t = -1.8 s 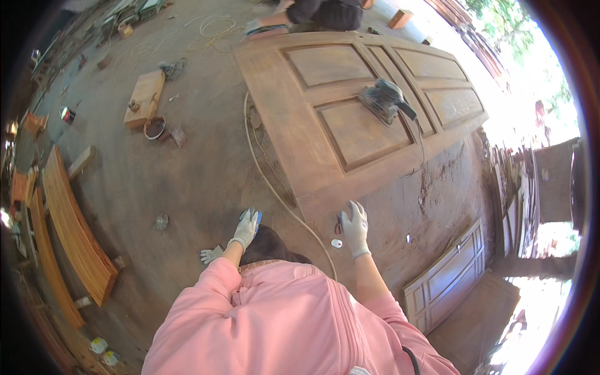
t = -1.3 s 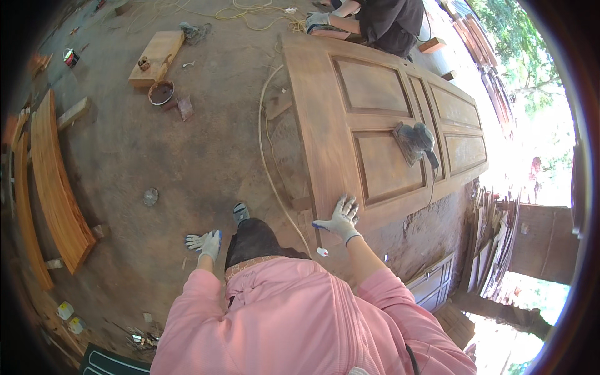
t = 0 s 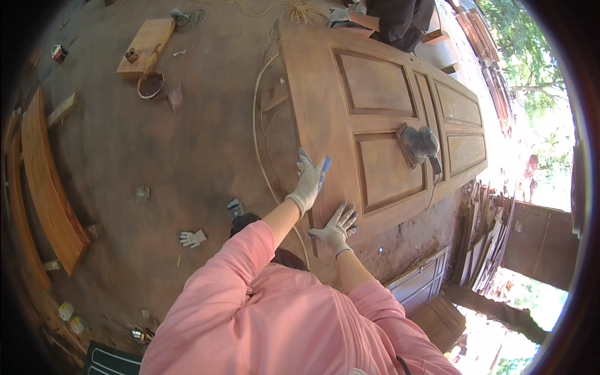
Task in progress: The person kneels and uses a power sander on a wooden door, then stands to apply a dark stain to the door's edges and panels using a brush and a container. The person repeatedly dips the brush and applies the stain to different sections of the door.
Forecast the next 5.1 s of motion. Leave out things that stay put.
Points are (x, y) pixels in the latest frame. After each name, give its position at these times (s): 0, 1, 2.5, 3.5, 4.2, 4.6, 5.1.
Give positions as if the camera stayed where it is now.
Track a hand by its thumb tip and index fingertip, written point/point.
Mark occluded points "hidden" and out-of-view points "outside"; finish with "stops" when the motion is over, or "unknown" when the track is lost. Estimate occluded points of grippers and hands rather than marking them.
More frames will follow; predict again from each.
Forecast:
blue-grey power sander: (419, 146) (419, 146) (419, 146) (419, 146) (414, 145) (411, 146) (416, 198)
left hand: (324, 162)/(299, 154) (325, 217)/(317, 186) (288, 202)/(260, 190) (327, 210)/(304, 190) (353, 226)/(330, 194) unknown

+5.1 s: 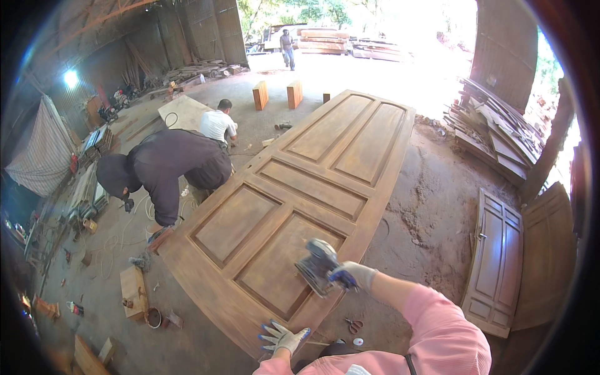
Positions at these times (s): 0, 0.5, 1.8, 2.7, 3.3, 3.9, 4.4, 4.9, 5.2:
blue-grey power sander: (321, 266) (410, 354) outside (419, 355) (411, 361) (413, 362) (413, 356) outside outside
left hand: (310, 329)/(269, 323) (305, 334)/(280, 314) (277, 371)/(258, 354) (267, 353)/(253, 352) (270, 342)/(247, 331) (296, 344)/(272, 327) (297, 345)/(272, 327) (289, 345)/(265, 326) (285, 341)/(266, 325)
right hand: (330, 276)/(332, 279) (408, 357)/(406, 358) (389, 371)/(387, 370) (417, 357)/(415, 356) (399, 361)/(395, 359) (397, 349)/(392, 347) (405, 349)/(401, 347) (413, 373)/(415, 374) outside

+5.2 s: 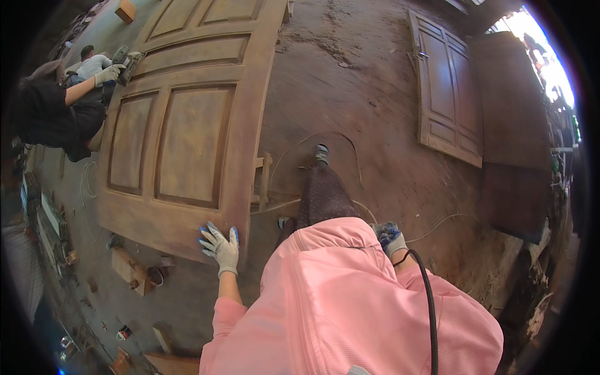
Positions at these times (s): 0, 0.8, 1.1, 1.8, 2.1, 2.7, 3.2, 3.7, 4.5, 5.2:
blue-grey power sander: (384, 234) (356, 128) (327, 106) (282, 110) (282, 110) (282, 110) hidden hidden hidden hidden
left hand: (234, 228)/(209, 221) (262, 89)/(253, 61) (254, 90)/(243, 61) (255, 100)/(238, 70) (273, 87)/(261, 68) (288, 251)/(281, 244) (326, 345)/(328, 342) (282, 332)/(288, 330) (155, 288)/(160, 292) (164, 249)/(166, 242)
right hand: (385, 225)/(390, 230) (357, 130)/(357, 135) (324, 108)/(324, 110) (297, 146)/(300, 142) (361, 158)/(363, 159) (292, 118)/(285, 101) (220, 241)/(201, 200) (226, 242)/(208, 199) (225, 277)/(233, 258) (227, 335)/(229, 335)

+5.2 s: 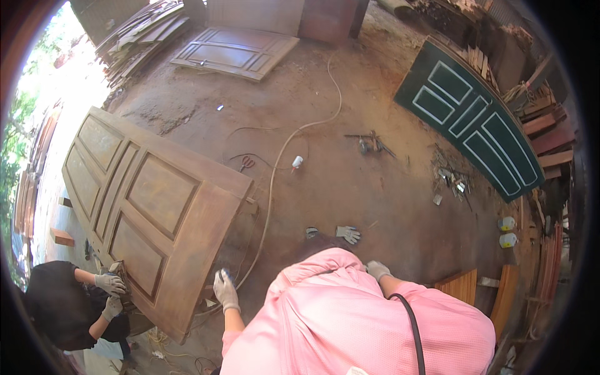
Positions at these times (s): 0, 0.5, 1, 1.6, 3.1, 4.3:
left hand: (223, 270)/(222, 271) (243, 280)/(234, 277) (266, 293)/(263, 294) (303, 328)/(305, 330) (311, 316)/(307, 316) (311, 339)/(315, 338)
right hand: (362, 266)/(368, 269) (360, 241)/(363, 243) (339, 181)/(339, 182) (260, 65)/(264, 70) (236, 127)/(242, 127) (284, 235)/(289, 230)

